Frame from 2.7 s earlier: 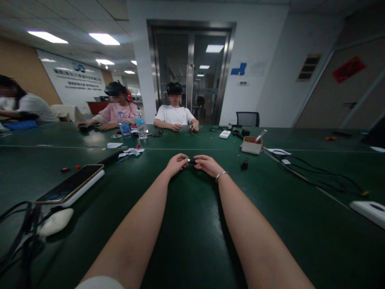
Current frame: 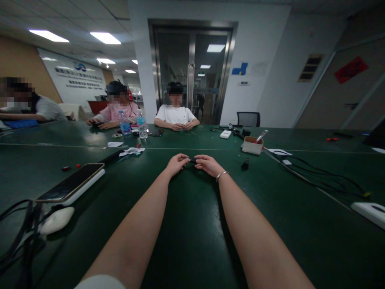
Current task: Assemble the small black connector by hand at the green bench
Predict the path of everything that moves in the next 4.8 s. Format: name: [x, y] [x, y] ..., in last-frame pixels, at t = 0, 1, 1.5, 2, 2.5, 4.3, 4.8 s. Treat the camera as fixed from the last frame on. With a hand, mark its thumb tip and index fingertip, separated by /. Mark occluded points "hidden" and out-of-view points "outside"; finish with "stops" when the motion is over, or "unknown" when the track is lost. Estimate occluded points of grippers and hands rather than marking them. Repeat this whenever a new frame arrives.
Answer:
small black connector: [192, 161] [192, 161] [192, 161] [192, 161] [192, 161] hidden [125, 166]
small black connector: [245, 165] [245, 165] [245, 165] [245, 165] [245, 165] hidden [222, 162]
left hand: [189, 159]/[189, 158] [191, 161]/[189, 159] [190, 161]/[189, 159] [190, 161]/[190, 158] [190, 160]/[190, 159] [188, 160]/[187, 161] [127, 158]/[126, 158]

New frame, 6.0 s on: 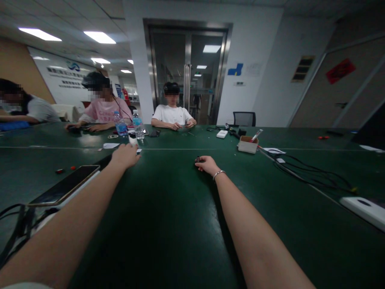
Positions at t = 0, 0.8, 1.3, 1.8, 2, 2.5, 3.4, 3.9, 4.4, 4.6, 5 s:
left hand: [141, 156]/[137, 150] [190, 163]/[189, 160] [188, 160]/[187, 161] [187, 158]/[187, 161] [187, 158]/[186, 162] [188, 157]/[187, 162] [188, 158]/[187, 161] [190, 161]/[187, 159] [190, 161]/[186, 158] [188, 163]/[185, 156] [187, 167]/[186, 157]

